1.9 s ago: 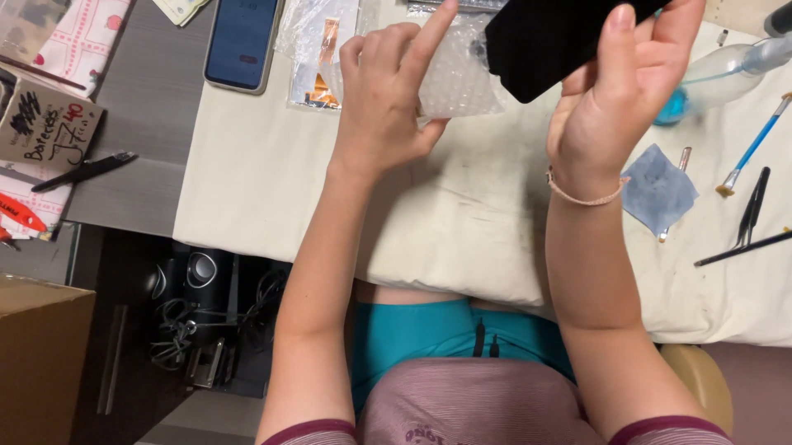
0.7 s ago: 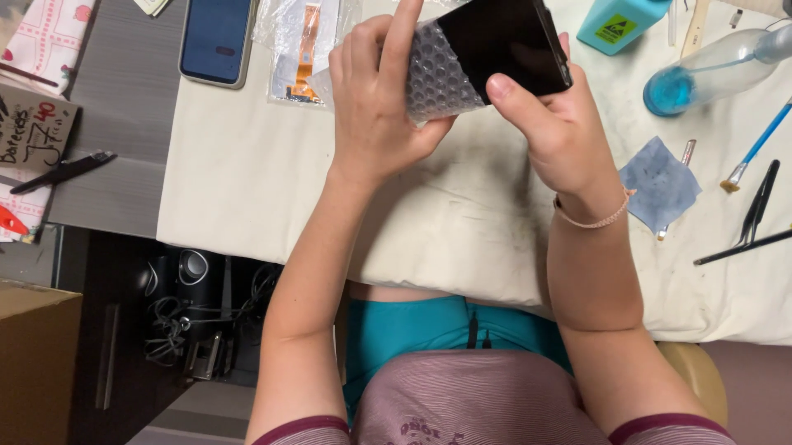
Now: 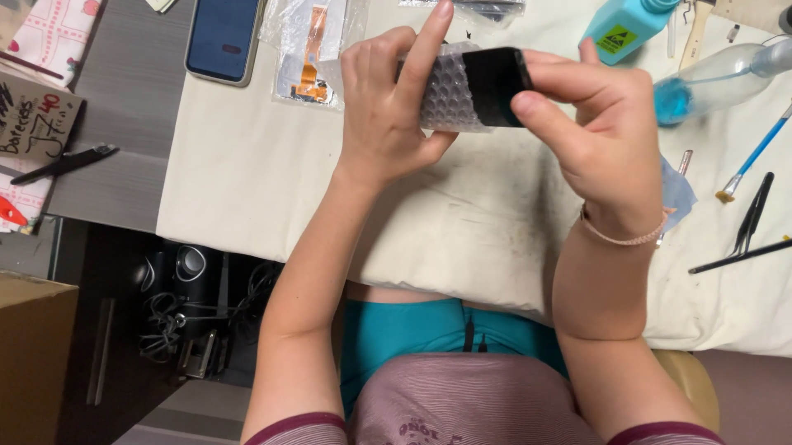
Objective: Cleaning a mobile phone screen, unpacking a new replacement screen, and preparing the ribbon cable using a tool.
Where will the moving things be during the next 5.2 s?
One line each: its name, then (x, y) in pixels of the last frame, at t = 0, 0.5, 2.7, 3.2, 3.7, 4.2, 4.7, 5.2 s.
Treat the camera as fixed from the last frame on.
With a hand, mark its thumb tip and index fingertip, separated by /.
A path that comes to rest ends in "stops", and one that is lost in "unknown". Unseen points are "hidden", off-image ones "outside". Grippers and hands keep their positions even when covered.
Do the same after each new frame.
black phone screen: (452, 89) (419, 86) hidden hidden hidden hidden hidden hidden
bubble wrap sleeve: (424, 89) (408, 87) outside outside outside outside outside hidden
stack of bubble-wrapped screens: (476, 7) (476, 7) outside outside outside outside outside hidden
left hand: (455, 105)/(438, 16) (458, 107)/(448, 17) outside outside outside outside outside outside
right hand: (518, 94)/(504, 75) (488, 87)/(484, 80) unknown

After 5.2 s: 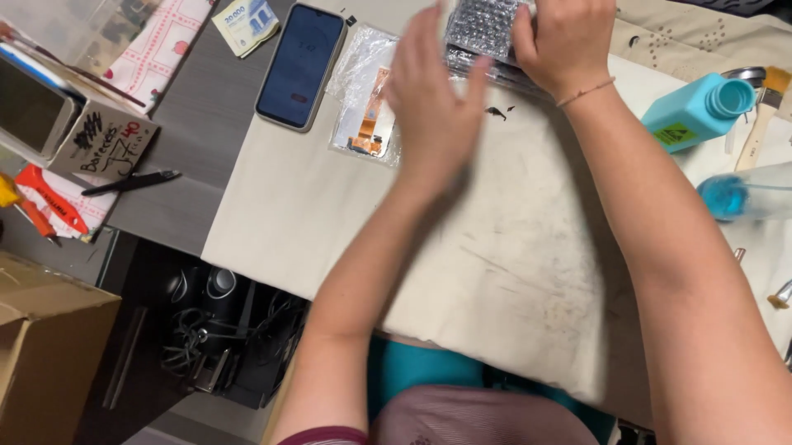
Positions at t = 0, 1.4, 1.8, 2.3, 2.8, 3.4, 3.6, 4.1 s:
replacement screen with orange ribbon cable: (369, 99) (622, 197) (617, 193) (586, 200) (598, 199) (601, 200) (616, 217) (598, 196)
clear plastic bag: (364, 91) (651, 178) (644, 176) (613, 187) (624, 181) (634, 197) (627, 210) (607, 196)
left hand: (489, 66)/(434, 20) (661, 175)/(649, 124) (618, 183)/(633, 159) (564, 210)/(578, 203) (569, 198)/(570, 195) (570, 203)/(573, 202) (564, 207)/(567, 212) (564, 198)/(575, 189)

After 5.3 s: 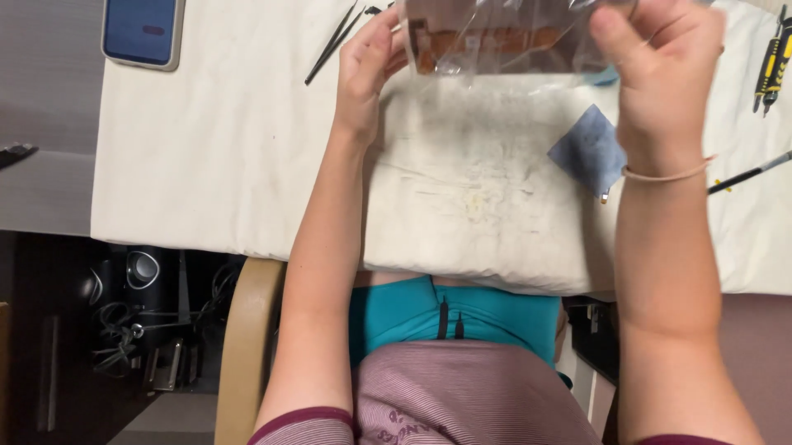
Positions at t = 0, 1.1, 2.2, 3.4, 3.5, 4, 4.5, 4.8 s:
replacement screen with orange ribbon cable: (510, 37) (473, 74) (490, 98) (473, 113) stops
clear plastic bag: (514, 42) (457, 76) (204, 86) (236, 101) stops
straight black tweezers: (332, 44) (332, 44) (332, 44) hidden hidden (494, 65) (442, 95) (437, 87)
curved black tweezers: (687, 164) (687, 164) (687, 164) hidden hidden (678, 158) (768, 156) (684, 152)
left hand: (388, 29)/(416, 6) (325, 22)/(345, 23) (53, 105)/(89, 115) outside outside (468, 69)/(486, 57) (434, 102)/(447, 98) (442, 88)/(453, 80)
right hand: (580, 27)/(583, 38) (532, 75)/(529, 62) (524, 133)/(523, 138) (680, 153)/(672, 141) (707, 145)/(714, 167) (672, 163)/(683, 178) outside/(761, 172) (685, 158)/(705, 155)

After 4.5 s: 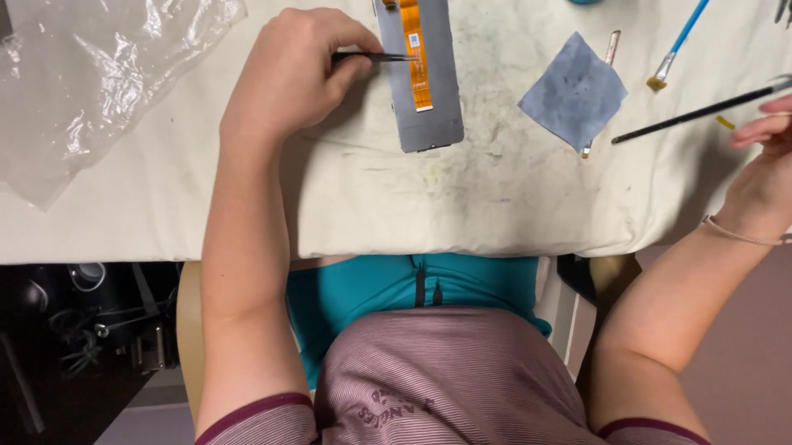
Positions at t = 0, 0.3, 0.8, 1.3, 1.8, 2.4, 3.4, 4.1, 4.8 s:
straight black tweezers: (365, 57) (358, 49) (385, 66) (390, 68) (365, 57) (366, 57) (375, 69) (364, 72) (356, 83)
curved black tweezers: (783, 89) (681, 105) (501, 84) (477, 68) (466, 62) (465, 64) (516, 59) (489, 42) (489, 51)
left hand: (362, 62)/(379, 54) (366, 44)/(382, 29) (384, 57)/(384, 67) (375, 59)/(365, 76) (374, 63)/(381, 60) (383, 64)/(387, 56) (380, 75)/(379, 71) (385, 70)/(374, 73) (389, 70)/(370, 90)
right hand: outside/(771, 107) (682, 111)/(708, 106) (505, 82)/(489, 79) (473, 65)/(449, 74) (471, 61)/(448, 58) (473, 63)/(453, 59) (530, 56)/(494, 16) (457, 32)/(459, 25) (448, 52)/(460, 43)

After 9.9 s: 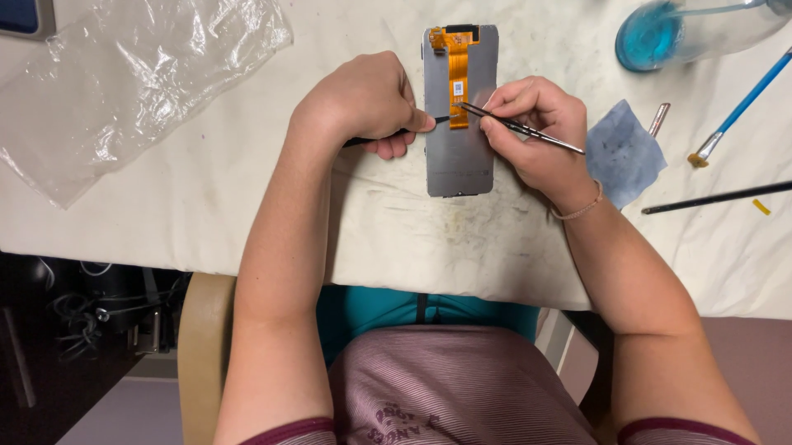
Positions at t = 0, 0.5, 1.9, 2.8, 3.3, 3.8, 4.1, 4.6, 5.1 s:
right hand: (484, 118)/(500, 121) (483, 119)/(500, 120) (490, 119)/(515, 121) (487, 117)/(511, 119) (483, 122)/(502, 122) (484, 119)/(501, 122) (485, 119)/(503, 121) (488, 121)/(505, 127) (490, 119)/(515, 127)

